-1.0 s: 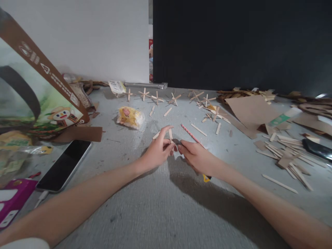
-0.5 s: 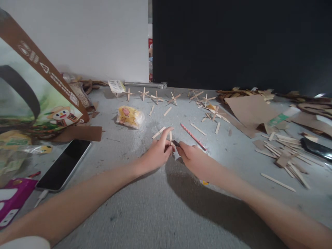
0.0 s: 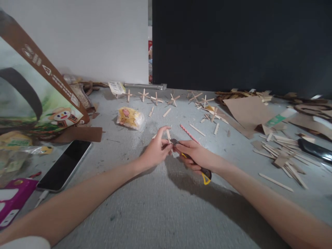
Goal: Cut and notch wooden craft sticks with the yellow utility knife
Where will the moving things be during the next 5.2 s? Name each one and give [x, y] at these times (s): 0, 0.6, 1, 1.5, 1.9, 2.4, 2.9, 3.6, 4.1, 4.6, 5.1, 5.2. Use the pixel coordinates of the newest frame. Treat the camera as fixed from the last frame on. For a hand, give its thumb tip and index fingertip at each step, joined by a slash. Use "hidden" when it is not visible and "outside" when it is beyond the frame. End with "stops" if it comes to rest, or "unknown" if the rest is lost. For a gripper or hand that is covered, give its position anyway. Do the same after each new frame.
yellow and black utility knife: [191, 160] [185, 143] [184, 142] [179, 147] [178, 148] [179, 148] [179, 148] [179, 149] [178, 149] [178, 151] [181, 162] [185, 162]
left hand: [175, 146]/[173, 130] [177, 153]/[177, 133] [178, 150]/[175, 133] [174, 141]/[167, 126] [173, 143]/[171, 133] [171, 145]/[174, 135] [170, 148]/[175, 136] [172, 148]/[176, 136] [171, 150]/[177, 131] [177, 153]/[178, 136] [173, 145]/[171, 131] [173, 143]/[168, 127]
right hand: [173, 145]/[178, 153] [175, 144]/[177, 146] [177, 142]/[178, 145] [179, 147]/[177, 151] [179, 149]/[178, 152] [184, 155]/[178, 154] [185, 155]/[177, 155] [186, 157]/[178, 156] [186, 163]/[179, 157] [191, 168]/[182, 161] [200, 188]/[181, 168] [200, 183]/[183, 168]

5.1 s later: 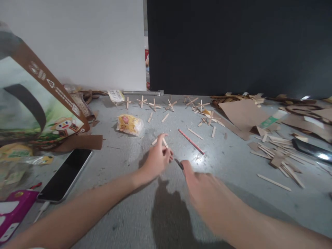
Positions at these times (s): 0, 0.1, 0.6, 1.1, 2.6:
yellow and black utility knife: [182, 167] [185, 167] [203, 152] [196, 153] [183, 155]
wooden craft stick: [166, 145] [166, 143] [177, 154] stops
left hand: [173, 150]/[170, 136] [172, 148]/[168, 132] [178, 155]/[179, 160] [177, 155]/[181, 152] [175, 162]/[179, 155]
right hand: [201, 191]/[181, 173] [201, 187]/[184, 172] [204, 156]/[203, 160] [196, 155]/[196, 156] [188, 157]/[187, 159]

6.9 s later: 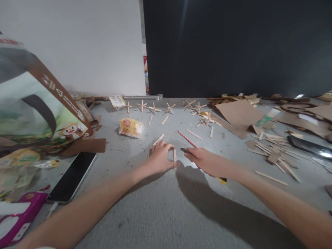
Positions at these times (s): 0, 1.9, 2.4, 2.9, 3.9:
yellow and black utility knife: [202, 165] [188, 170] [187, 168] [186, 167] [191, 168]
wooden craft stick: [175, 156] [171, 148] [172, 146] stops
left hand: [178, 165]/[174, 150] [171, 155]/[174, 142] [172, 154]/[174, 140] [173, 152]/[173, 139] [179, 146]/[174, 137]
right hand: [185, 154]/[191, 163] [184, 162]/[177, 164] unknown

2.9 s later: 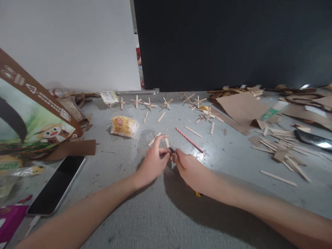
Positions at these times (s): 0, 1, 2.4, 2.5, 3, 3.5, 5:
yellow and black utility knife: [184, 169] [189, 171] [197, 164] [195, 164] [193, 167] [193, 168] [191, 169]
left hand: [170, 154]/[169, 139] [175, 148]/[171, 136] [175, 146]/[173, 138] [174, 144]/[174, 144] [171, 143]/[170, 157] [170, 143]/[167, 157] [168, 140]/[167, 156]
right hand: [175, 156]/[173, 164] [174, 155]/[176, 163] [173, 150]/[180, 158] [173, 148]/[180, 157] [171, 149]/[179, 158] [173, 149]/[178, 159] [168, 150]/[175, 159]

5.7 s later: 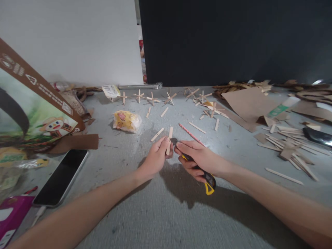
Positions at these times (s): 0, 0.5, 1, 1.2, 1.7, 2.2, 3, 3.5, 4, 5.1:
yellow and black utility knife: [194, 165] [192, 163] [193, 163] [193, 162] [193, 160] [193, 159] [188, 144] [190, 139] [183, 149] [187, 150]
wooden craft stick: [170, 140] [169, 140] [169, 140] [168, 140] [169, 140] [170, 141] [172, 138] [176, 138] [175, 136] [166, 131]
left hand: [172, 134]/[169, 150] [171, 135]/[168, 150] [171, 135]/[167, 151] [171, 135]/[168, 150] [172, 134]/[169, 150] [172, 138]/[169, 149] [173, 140]/[169, 152] [174, 145]/[173, 153] [174, 146]/[171, 153] [169, 135]/[167, 146]
right hand: [171, 145]/[179, 153] [172, 143]/[178, 153] [172, 143]/[178, 153] [172, 143]/[178, 153] [174, 142]/[179, 152] [174, 141]/[180, 152] [172, 144]/[172, 144] [174, 138]/[177, 142] [174, 144]/[176, 147] [169, 142]/[177, 149]

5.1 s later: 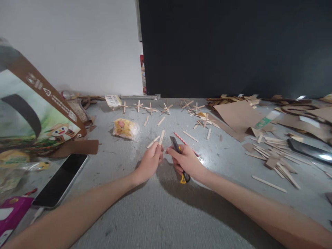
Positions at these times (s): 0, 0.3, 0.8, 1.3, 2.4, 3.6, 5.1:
yellow and black utility knife: [179, 157] [184, 149] [185, 149] [185, 149] [183, 150] [177, 166] [181, 149]
wooden craft stick: [161, 139] [163, 139] [172, 145] [170, 146] [169, 147] [161, 144] [167, 145]
left hand: [164, 143]/[162, 153] [164, 145]/[163, 154] [170, 151]/[167, 161] [168, 148]/[166, 159] [169, 150]/[166, 160] [168, 151]/[165, 140] [170, 158]/[170, 145]
right hand: [163, 149]/[170, 156] [169, 145]/[173, 142] [166, 144]/[174, 150] [169, 141]/[175, 146] [167, 143]/[173, 145] [163, 155]/[169, 163] [168, 150]/[169, 150]

